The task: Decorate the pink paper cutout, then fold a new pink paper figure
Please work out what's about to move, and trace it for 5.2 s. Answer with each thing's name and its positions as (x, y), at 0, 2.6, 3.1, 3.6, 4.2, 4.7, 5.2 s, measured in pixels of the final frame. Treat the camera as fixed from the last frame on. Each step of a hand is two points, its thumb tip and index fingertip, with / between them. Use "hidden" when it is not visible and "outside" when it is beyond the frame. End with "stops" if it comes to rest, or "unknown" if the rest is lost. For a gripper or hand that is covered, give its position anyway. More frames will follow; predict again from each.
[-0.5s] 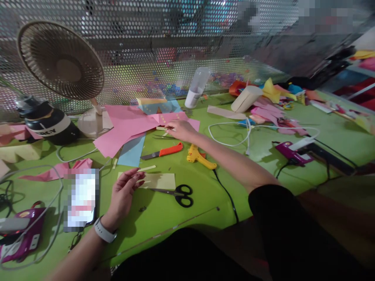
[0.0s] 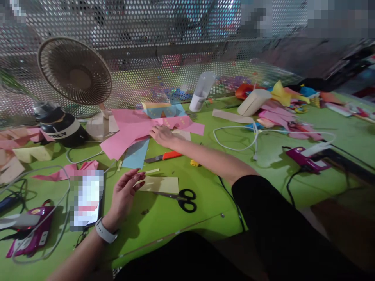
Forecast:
large pink paper sheet: (130, 127) (136, 159) hidden hidden (113, 174) (111, 175) (118, 172)
orange utility knife: (167, 156) (167, 156) (167, 156) (165, 146) (175, 140) stops
black scissors: (180, 199) (180, 199) (180, 199) (180, 199) (179, 195) (178, 180) hidden
left hand: (139, 176)/(138, 171) (105, 121)/(110, 122) unknown
right hand: (155, 134)/(151, 135) (166, 148)/(167, 149) (162, 131)/(159, 132) (167, 155)/(161, 151) (182, 200)/(175, 187) (178, 184)/(170, 181) (163, 151)/(156, 150)

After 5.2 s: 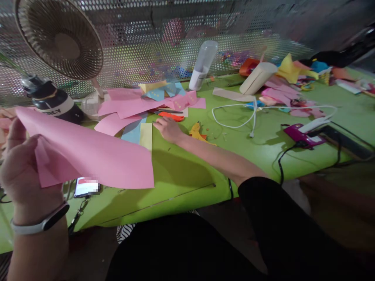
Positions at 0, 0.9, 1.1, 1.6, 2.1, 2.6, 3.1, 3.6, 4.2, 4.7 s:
large pink paper sheet: (110, 140) (124, 129) (126, 128) (152, 166) (150, 161) (152, 149) (159, 155) (158, 168) (143, 162) (139, 160)
right hand: (158, 130)/(152, 130) (171, 153)/(162, 116) (175, 162)/(156, 151) (180, 186)/(169, 186) (180, 184)/(171, 173) (191, 161)/(185, 162) (194, 169)/(185, 165) (197, 171)/(184, 171) (176, 166)/(179, 168) (170, 158)/(170, 157)

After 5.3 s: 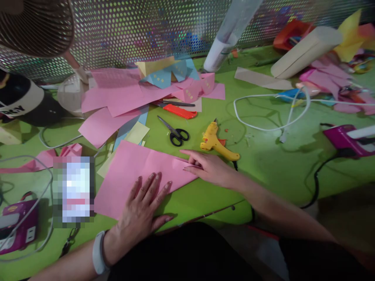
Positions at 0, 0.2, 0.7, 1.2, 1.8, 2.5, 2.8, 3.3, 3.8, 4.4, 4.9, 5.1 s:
right hand: (185, 168)/(178, 153) (185, 166)/(178, 151) (183, 162)/(178, 150) (185, 169)/(183, 150) (189, 163)/(184, 151) (175, 220)/(165, 181) (176, 220)/(166, 181) (177, 218)/(170, 179) (192, 208)/(187, 167) (177, 214)/(167, 176) (177, 215)/(167, 175) (179, 211)/(171, 173)

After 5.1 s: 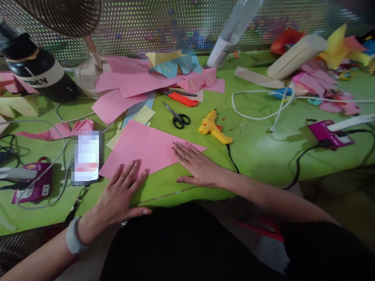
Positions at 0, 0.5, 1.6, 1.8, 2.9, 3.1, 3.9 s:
large pink paper sheet: (144, 150) (143, 152) (147, 150) (145, 150) (148, 155) (150, 158) (153, 155)
left hand: (150, 213)/(151, 171) (137, 222)/(136, 181) (133, 218)/(136, 180) (134, 218)/(136, 181) (138, 213)/(138, 181) (136, 198)/(135, 168) (133, 177)/(130, 155)
right hand: (177, 182)/(172, 148) (174, 164)/(177, 154) (192, 150)/(206, 155) (178, 155)/(194, 159) (153, 141)/(155, 133) (157, 141)/(156, 136) (164, 146)/(166, 139)

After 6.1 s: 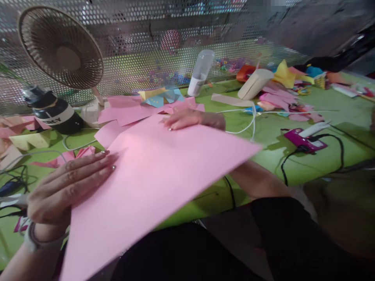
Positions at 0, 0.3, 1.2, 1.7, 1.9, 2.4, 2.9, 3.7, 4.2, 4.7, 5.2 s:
large pink paper sheet: (152, 176) (157, 186) (154, 171) stops
left hand: (93, 191)/(110, 178) (122, 198)/(140, 192) (124, 197)/(123, 191) (135, 194)/(138, 176) (166, 217)/(158, 182) (172, 225)/(159, 185) (170, 221)/(159, 183) (169, 216)/(161, 181) (170, 222)/(160, 183) (169, 225)/(159, 184) (145, 236)/(138, 193)
right hand: (181, 138)/(171, 136) (178, 170)/(170, 176) (175, 177)/(175, 179) (169, 169)/(177, 171) (169, 170)/(178, 172) (170, 174)/(181, 176) (170, 169)/(181, 173) (172, 171)/(180, 170) (165, 187)/(159, 168) (168, 222)/(156, 181) (183, 209)/(174, 172)

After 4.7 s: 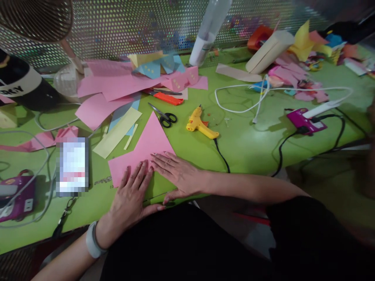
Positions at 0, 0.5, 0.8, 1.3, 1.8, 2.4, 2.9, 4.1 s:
left hand: (164, 207)/(153, 168) (140, 219)/(130, 179) (139, 218)/(131, 179) (139, 217)/(130, 179) (137, 216)/(130, 179) (138, 212)/(132, 177) (161, 168)/(151, 176) (157, 175)/(140, 184)
right hand: (163, 205)/(150, 164) (179, 192)/(170, 155) (140, 175)/(154, 173) (134, 183)/(152, 177) (155, 175)/(171, 167) (161, 169)/(176, 166) (160, 171)/(173, 169) (158, 175)/(173, 166)

